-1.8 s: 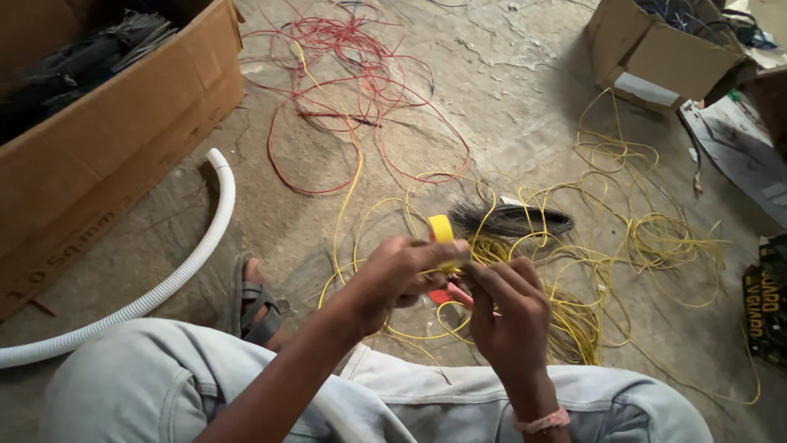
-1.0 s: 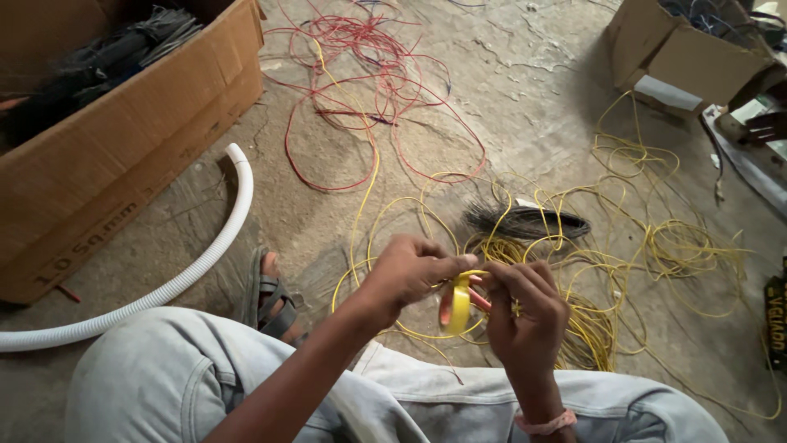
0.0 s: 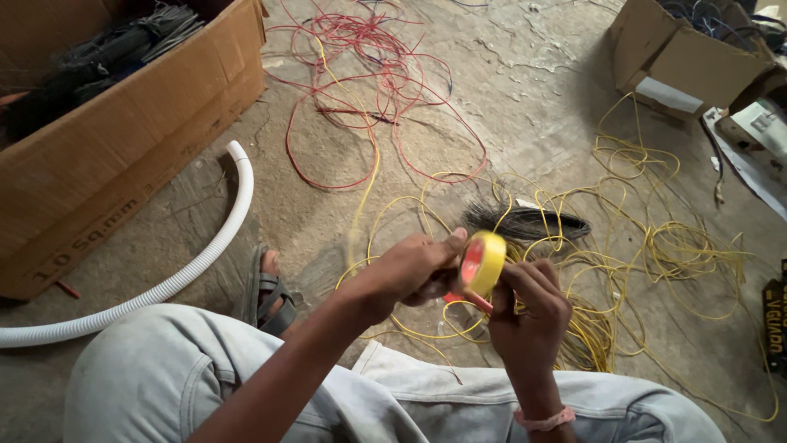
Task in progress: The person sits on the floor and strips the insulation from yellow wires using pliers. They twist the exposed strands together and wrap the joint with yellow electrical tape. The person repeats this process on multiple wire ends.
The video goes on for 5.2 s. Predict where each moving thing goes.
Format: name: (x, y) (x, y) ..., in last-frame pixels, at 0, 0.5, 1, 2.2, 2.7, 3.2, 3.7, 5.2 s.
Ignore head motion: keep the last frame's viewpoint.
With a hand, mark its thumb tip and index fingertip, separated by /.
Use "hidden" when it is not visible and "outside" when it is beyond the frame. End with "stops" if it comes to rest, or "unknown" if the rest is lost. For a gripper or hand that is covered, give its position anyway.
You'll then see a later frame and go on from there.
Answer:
yellow electrical tape roll: (483, 262) (476, 227) (482, 291) (453, 287) (444, 290) (494, 279) (485, 292) (474, 282)
long yellow wire: (460, 261) (484, 263) (489, 265) (442, 259) (444, 261) (470, 256) (463, 263) (452, 256)
left hand: (465, 235)/(457, 288) (482, 253)/(443, 237) (467, 277)/(457, 274) (431, 249)/(425, 247) (435, 258)/(437, 255) (466, 263)/(463, 256) (450, 260)/(455, 255) (456, 243)/(435, 245)
right hand: (497, 281)/(493, 266) (496, 274)/(495, 260) (509, 269)/(506, 252) (464, 280)/(450, 293) (433, 307)/(436, 293) (491, 280)/(529, 271) (484, 290)/(484, 294) (465, 288)/(463, 288)

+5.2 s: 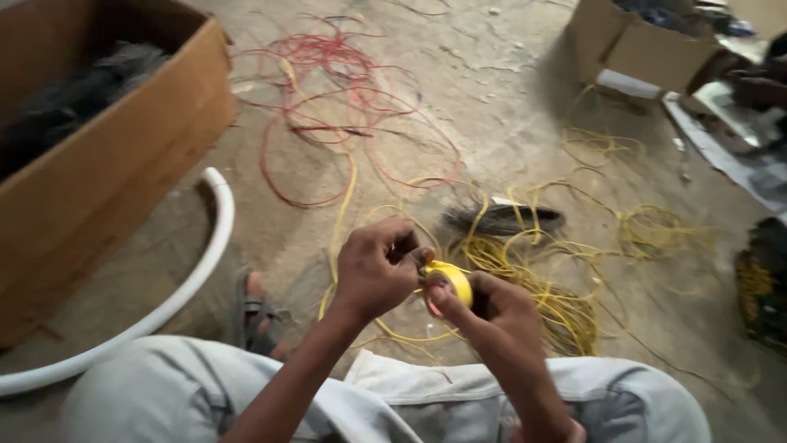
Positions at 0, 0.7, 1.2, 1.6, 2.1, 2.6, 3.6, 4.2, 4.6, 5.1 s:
yellow electrical tape roll: (449, 288) (446, 294) (444, 283) (473, 248) (445, 251) (452, 261) (457, 267) (460, 280) (434, 279) (438, 281)
long yellow wire: (425, 265) (412, 259) (425, 258) (451, 257) (460, 264) (465, 257) (423, 250) (428, 269) (423, 289) (413, 269)
left hand: (428, 252)/(409, 256) (430, 262)/(425, 249) (415, 253)/(411, 248) (432, 280)/(436, 257) (427, 265)/(427, 255) (426, 263)/(419, 254) (419, 247)/(421, 242) (424, 266)/(424, 260) (418, 284)/(424, 276) (419, 270)/(410, 270)
right hand: (440, 295)/(440, 295) (444, 286)/(469, 268) (443, 288)/(446, 289) (446, 306)/(461, 265) (451, 285)/(487, 266) (445, 282)/(452, 271) (454, 305)/(470, 268) (484, 282)/(465, 278) (440, 304)/(427, 283) (448, 288)/(454, 311)

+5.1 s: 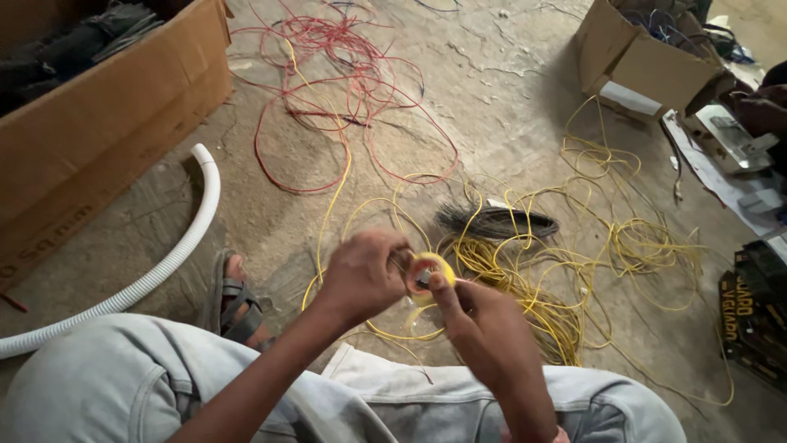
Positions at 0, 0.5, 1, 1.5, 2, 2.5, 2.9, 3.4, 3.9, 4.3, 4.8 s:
yellow electrical tape roll: (430, 274) (427, 310) (420, 325) (411, 343) (508, 283) (498, 293) (483, 305) (518, 300) (653, 297) (502, 254) hidden
long yellow wire: (406, 261) (409, 288) (326, 260) (344, 247) (424, 77) (444, 193) (457, 208) (458, 215) (361, 154) (331, 214) (313, 272)
red-handled pliers: (466, 291) (466, 291) (466, 291) (466, 291) (466, 291) (466, 291) (466, 291) (466, 291) (466, 291) (466, 291) (428, 255)
left hand: (412, 262)/(402, 261) (409, 255)/(398, 275) (343, 212)/(336, 224) (372, 253)/(364, 240) outside (427, 224)/(438, 199) (450, 267)/(443, 259) (455, 209)/(462, 196) (240, 79)/(236, 85) (319, 201)/(305, 197) (302, 252)/(301, 241)
right hand: (440, 282)/(444, 306) (412, 299)/(402, 307) (382, 358)/(381, 335) (379, 343)/(386, 325) (474, 282)/(463, 269) (479, 286)/(480, 280) (460, 294)/(454, 275) (504, 293)/(502, 283) (633, 291)/(632, 280) (478, 259)/(477, 242) (431, 267)/(447, 256)

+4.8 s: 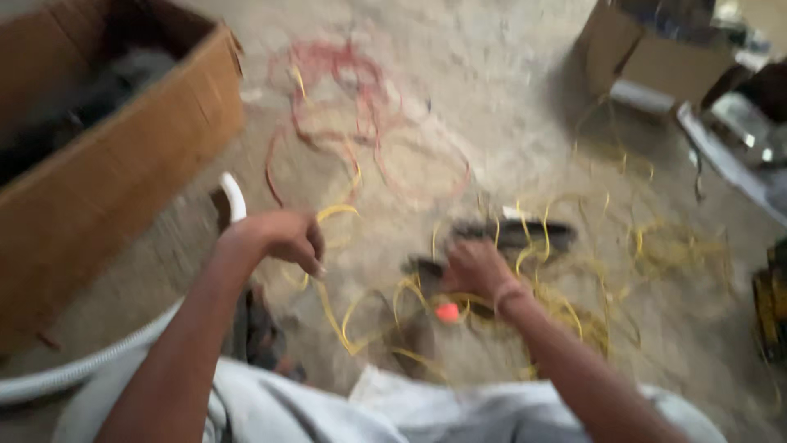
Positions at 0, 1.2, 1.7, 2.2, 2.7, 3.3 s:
yellow electrical tape roll: hidden (553, 294) (564, 303) (517, 297) (558, 294) hidden
long yellow wire: (322, 290) (399, 193) (483, 100) (485, 270) (404, 182) (480, 255)
red-handled pliers: (438, 271) (388, 213) stops
left hand: (310, 271)/(308, 259) (270, 102)/(261, 108) outside (462, 310)/(471, 273) (250, 120)/(265, 118) (453, 280)/(468, 260)
right hand: (442, 278)/(458, 267) (525, 284)/(525, 275) (541, 293)/(545, 288) (494, 291)/(493, 286) (538, 288)/(535, 283) (481, 281)/(484, 285)

